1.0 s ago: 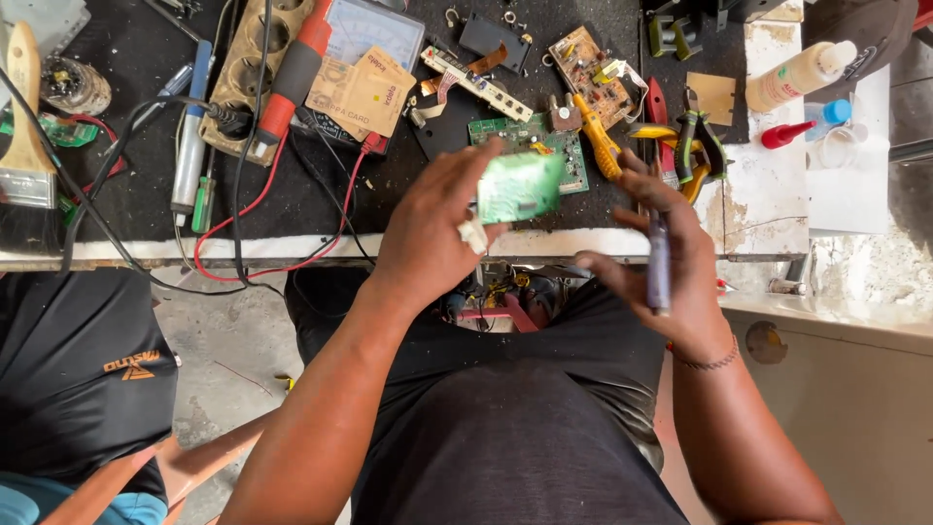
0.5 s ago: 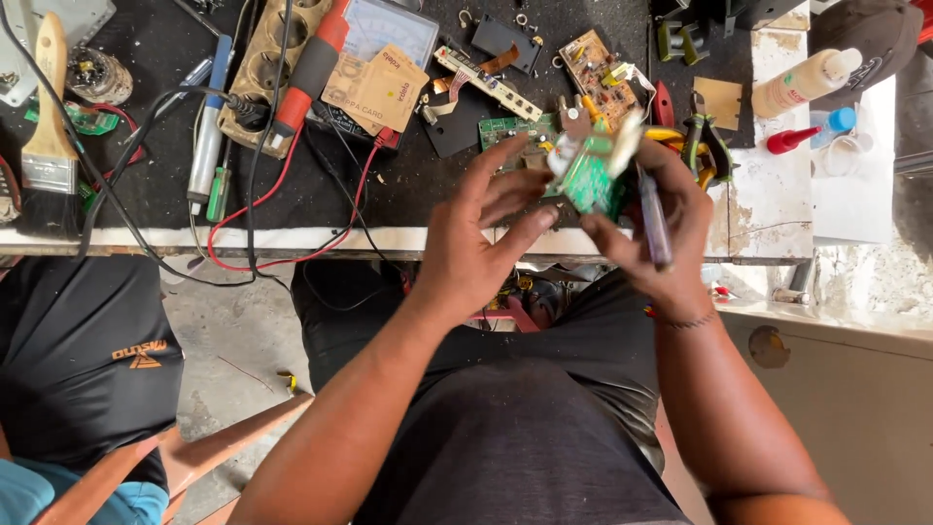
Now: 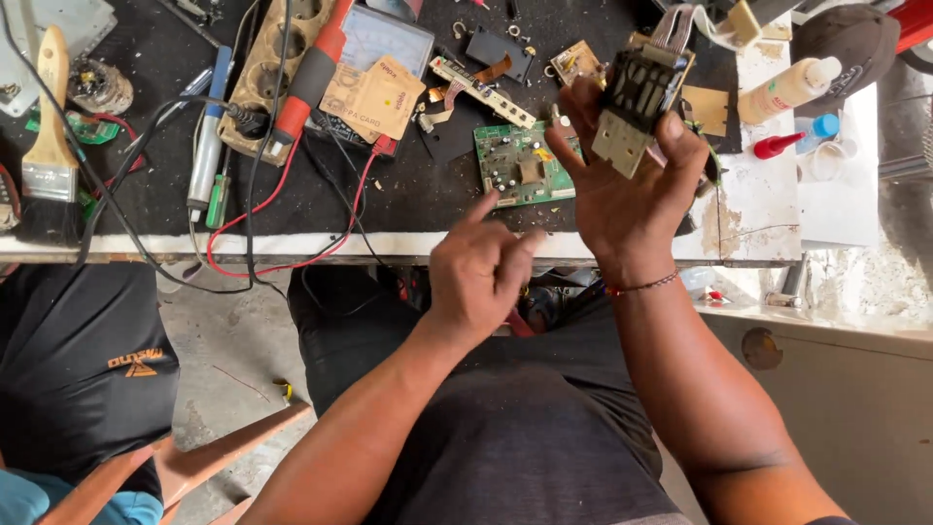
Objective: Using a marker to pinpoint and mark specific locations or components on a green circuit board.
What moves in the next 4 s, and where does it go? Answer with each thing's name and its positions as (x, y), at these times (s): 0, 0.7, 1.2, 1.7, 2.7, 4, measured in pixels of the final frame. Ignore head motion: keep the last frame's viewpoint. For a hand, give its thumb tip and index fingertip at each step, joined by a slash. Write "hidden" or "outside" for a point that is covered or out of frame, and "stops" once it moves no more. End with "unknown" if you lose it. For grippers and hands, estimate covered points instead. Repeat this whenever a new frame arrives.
small green circuit board with white connector: (639, 105) (534, 188) (540, 198) (537, 221) (535, 234) (557, 237)
purple marker pen: (617, 225) (579, 231) (627, 240) (620, 272) (609, 294) (652, 278)
left hand: (550, 243)/(513, 256) (509, 194)/(501, 136) (512, 209)/(500, 175) (523, 200)/(506, 200) (544, 208)/(506, 212) (506, 217)/(523, 233)
right hand: (659, 126)/(600, 83) (518, 231)/(546, 152) (552, 217)/(565, 197) (546, 239)/(563, 226) (545, 261)/(567, 248) (579, 247)/(583, 220)

